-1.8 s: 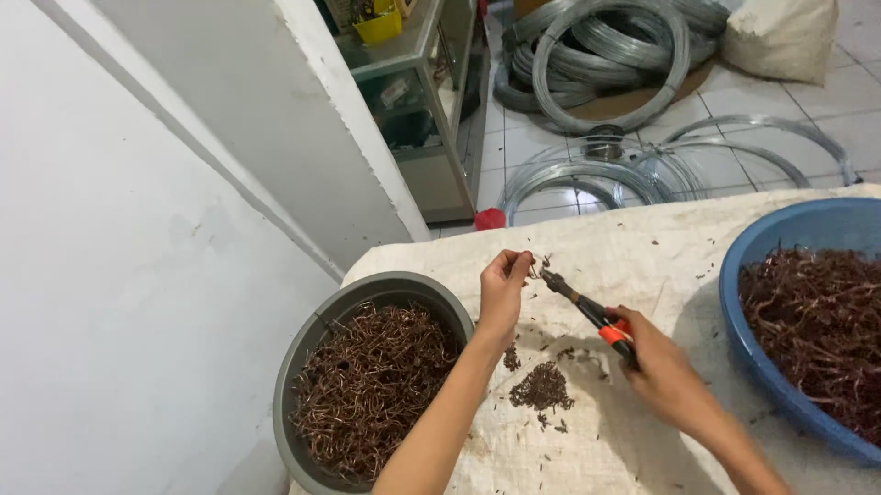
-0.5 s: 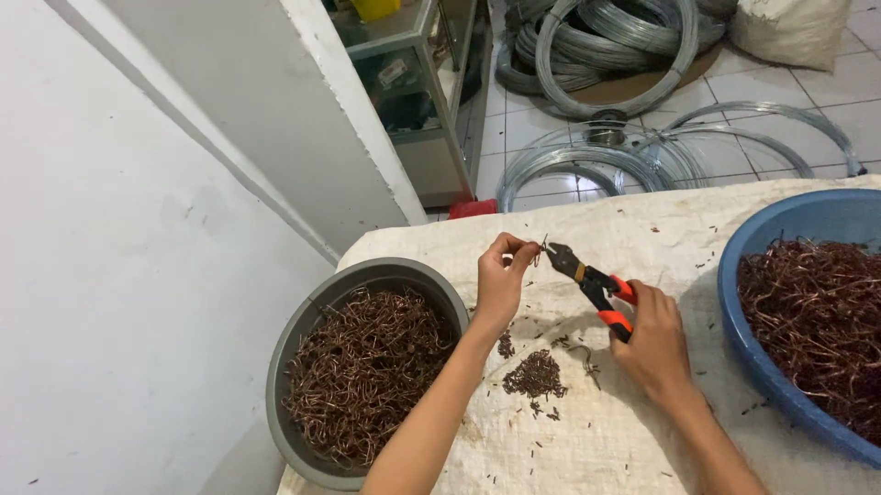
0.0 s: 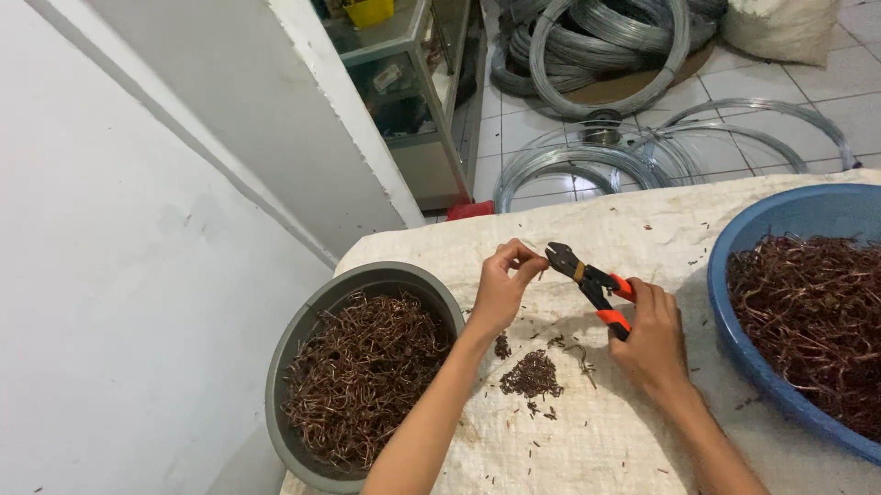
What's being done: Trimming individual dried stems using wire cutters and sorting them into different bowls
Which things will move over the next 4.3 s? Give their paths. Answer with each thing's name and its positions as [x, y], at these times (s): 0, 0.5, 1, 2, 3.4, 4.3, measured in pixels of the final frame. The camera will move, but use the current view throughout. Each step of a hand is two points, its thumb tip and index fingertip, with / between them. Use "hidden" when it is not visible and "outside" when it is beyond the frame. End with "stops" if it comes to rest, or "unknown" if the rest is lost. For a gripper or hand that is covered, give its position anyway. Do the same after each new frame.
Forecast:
black and orange wire cutters: [608, 297] [607, 303] [609, 301] [607, 306] [598, 319] [605, 322]
thin brown dried stem: [538, 254] [543, 263] [546, 270] [548, 270] hidden hidden
left hand: [552, 261]/[544, 269] [554, 269]/[540, 268] [554, 280]/[548, 276] [555, 283]/[550, 278] [558, 257]/[559, 231] [460, 319]/[447, 315]
right hand: [613, 334]/[629, 284] [614, 334]/[625, 291] [617, 335]/[631, 288] [619, 329]/[627, 299] [587, 331]/[597, 293] [541, 334]/[536, 313]

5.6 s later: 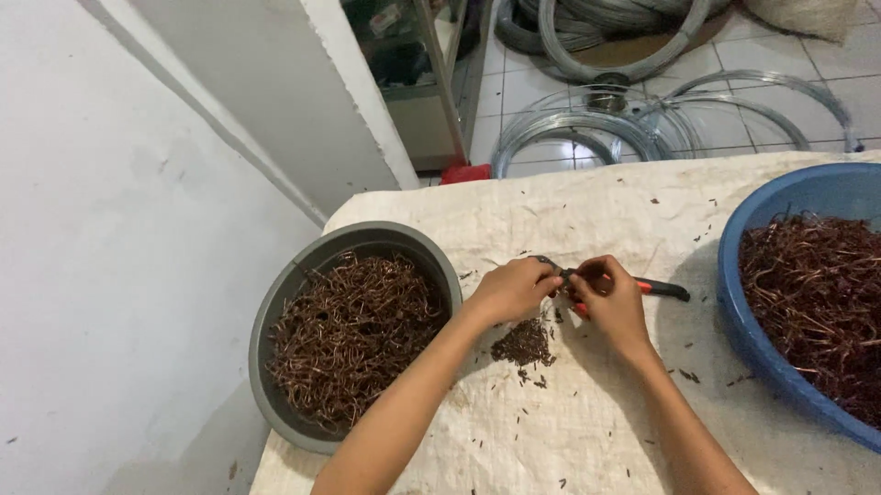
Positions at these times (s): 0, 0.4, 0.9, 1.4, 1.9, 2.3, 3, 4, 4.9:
black and orange wire cutters: [600, 294] [600, 294] [600, 294] [600, 294] [600, 294] [600, 294] [600, 294] [612, 285] [610, 268]
thin brown dried stem: [566, 281] [564, 278] [564, 281] [564, 286] [581, 277] [581, 293] [571, 292] [562, 268] [552, 246]
left hand: [554, 282]/[550, 291] [551, 287]/[548, 284] [549, 279]/[550, 269] [560, 282]/[557, 262] [585, 311]/[571, 280] [577, 300]/[569, 287] [564, 304]/[558, 295] [561, 279]/[555, 271] [555, 255]/[541, 251]
right hand: [567, 284]/[576, 273] [574, 284]/[579, 272] [568, 294]/[572, 288] [564, 304]/[564, 298] [576, 286]/[583, 289] [565, 284]/[573, 291] [592, 270]/[582, 297] [626, 309]/[632, 302] [613, 299]/[616, 278]

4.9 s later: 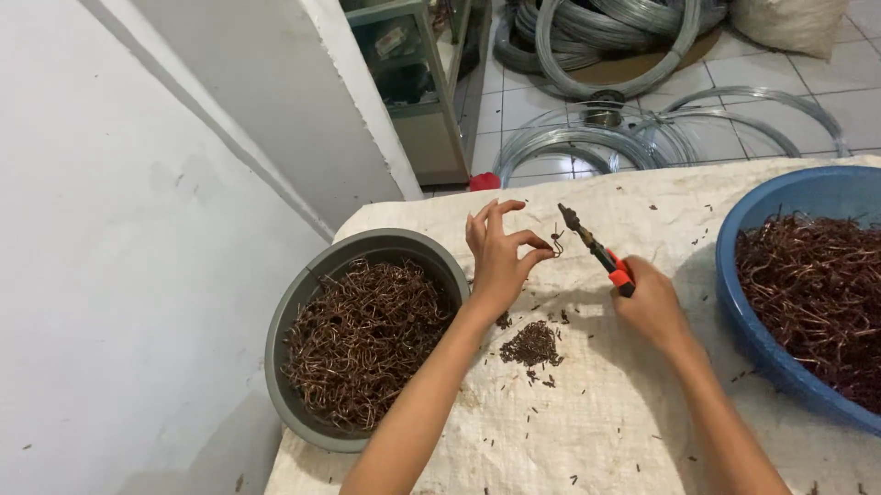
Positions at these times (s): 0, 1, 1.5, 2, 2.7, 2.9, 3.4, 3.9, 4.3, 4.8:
black and orange wire cutters: [613, 265] [622, 260] [624, 259] [629, 266] [626, 272] [617, 280] [603, 304] stops
thin brown dried stem: [556, 243] [563, 240] [566, 240] [574, 245] [556, 255] [544, 259] [605, 251] hidden hidden hidden
left hand: [559, 252]/[546, 248] [565, 244]/[558, 243] [569, 246]/[559, 246] [574, 259]/[568, 257] [557, 262]/[543, 265] [549, 271]/[539, 269] [618, 260]/[603, 251] [682, 268]/[693, 231] [482, 262]/[470, 253] [408, 295]/[409, 287]
right hand: [617, 296]/[618, 276] [634, 288]/[642, 243] [638, 284]/[643, 238] [633, 288]/[637, 247] [632, 281]/[644, 277] [597, 301]/[650, 282] [653, 271]/[635, 268] [705, 272]/[689, 265] [536, 289]/[533, 270] [439, 314]/[424, 293]

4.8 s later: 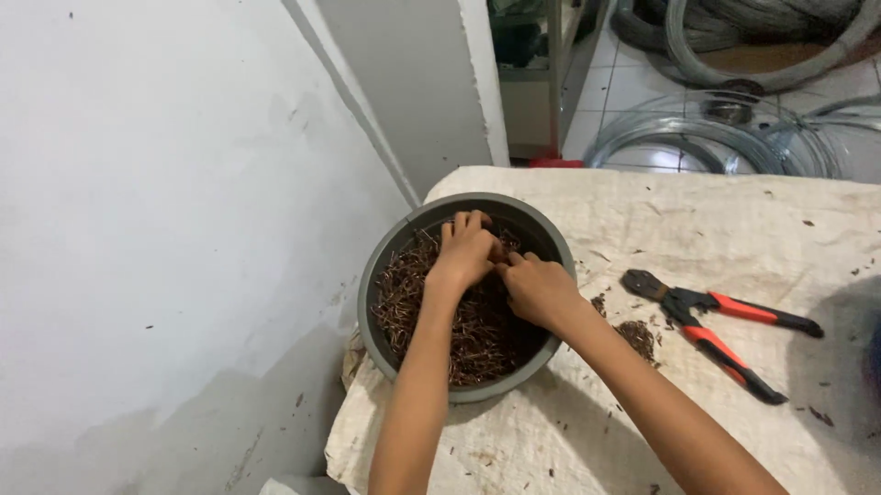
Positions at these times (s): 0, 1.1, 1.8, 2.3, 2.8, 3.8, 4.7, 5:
thin brown dried stem: hidden hidden hidden [607, 256] [692, 291] [682, 313] [697, 310] [693, 296]
left hand: [491, 270]/[494, 262] [498, 242]/[488, 241] [503, 240]/[491, 236] [597, 278]/[585, 261] [667, 300]/[671, 280] [676, 321]/[683, 306] [688, 315]/[691, 307] [678, 308]/[675, 301]
right hand: [520, 296]/[507, 272] [500, 282]/[499, 266] [517, 245]/[514, 241] [627, 240]/[623, 240] [717, 299]/[713, 293] [704, 301]/[695, 297] [713, 302]/[702, 296] [693, 312]/[695, 303]

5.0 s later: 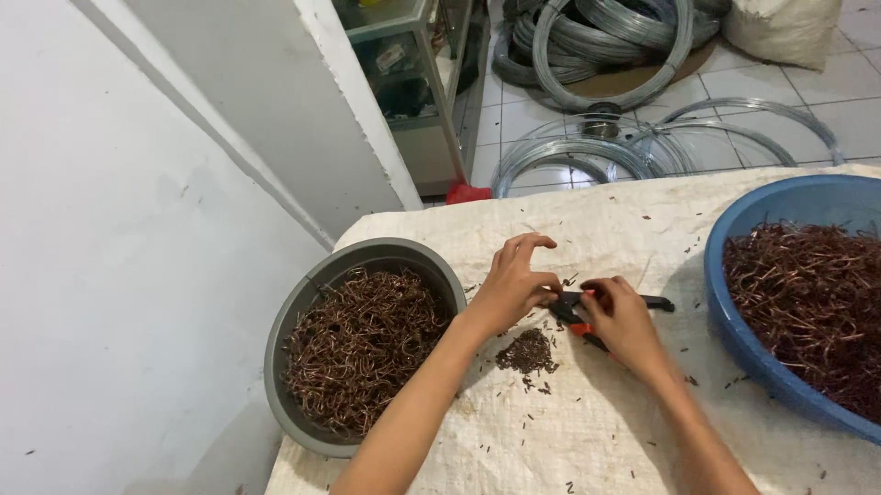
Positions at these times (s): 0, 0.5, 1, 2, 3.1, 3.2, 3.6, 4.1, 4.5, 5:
black and orange wire cutters: [588, 312] [590, 307] [589, 295] [618, 285] [600, 281] stops
thin brown dried stem: [566, 285] [560, 267] [553, 252] stops
left hand: [557, 298]/[553, 293] [553, 278]/[551, 276] [548, 267]/[546, 265] [541, 257]/[538, 257] [549, 248]/[544, 247] [551, 251]/[547, 251] [552, 253]/[548, 254] [550, 254]/[549, 238] [554, 262]/[544, 258] [567, 274]/[560, 273]
right hand: [580, 298]/[581, 289] [593, 318]/[594, 293] [595, 310]/[606, 318] [601, 307]/[614, 291] [590, 307]/[617, 261] [592, 308]/[616, 262] [594, 310]/[615, 270] [592, 311]/[616, 273] [589, 317]/[612, 276] [594, 318]/[610, 266]

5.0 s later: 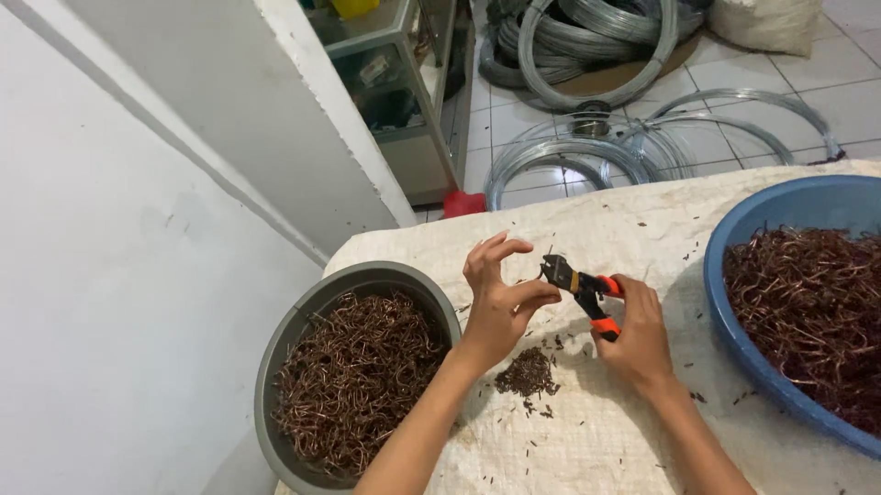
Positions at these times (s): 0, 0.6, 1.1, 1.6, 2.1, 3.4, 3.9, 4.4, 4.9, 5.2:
black and orange wire cutters: [603, 301] [600, 302] [598, 299] [613, 305] [614, 303] [613, 310] [613, 323] [613, 331] [632, 346] [632, 346]
thin brown dried stem: [544, 269] [540, 276] [535, 271] [540, 261] [538, 260] [545, 278] [540, 310] [553, 319] hidden hidden
left hand: [563, 296]/[556, 294] [563, 293]/[555, 295] [556, 288]/[548, 290] [549, 289]/[535, 283] [551, 286]/[539, 282] [560, 303]/[548, 299] [544, 333]/[533, 324] [559, 331]/[553, 318] [698, 356]/[717, 309] [624, 355]/[643, 317]
right hand: [597, 333]/[610, 279] [591, 334]/[613, 275] [593, 323]/[612, 285] [610, 331]/[632, 290] [611, 331]/[635, 288] [613, 331]/[625, 307] [620, 347]/[628, 321] [593, 347]/[609, 306] [777, 309]/[808, 315] [728, 307]/[754, 291]

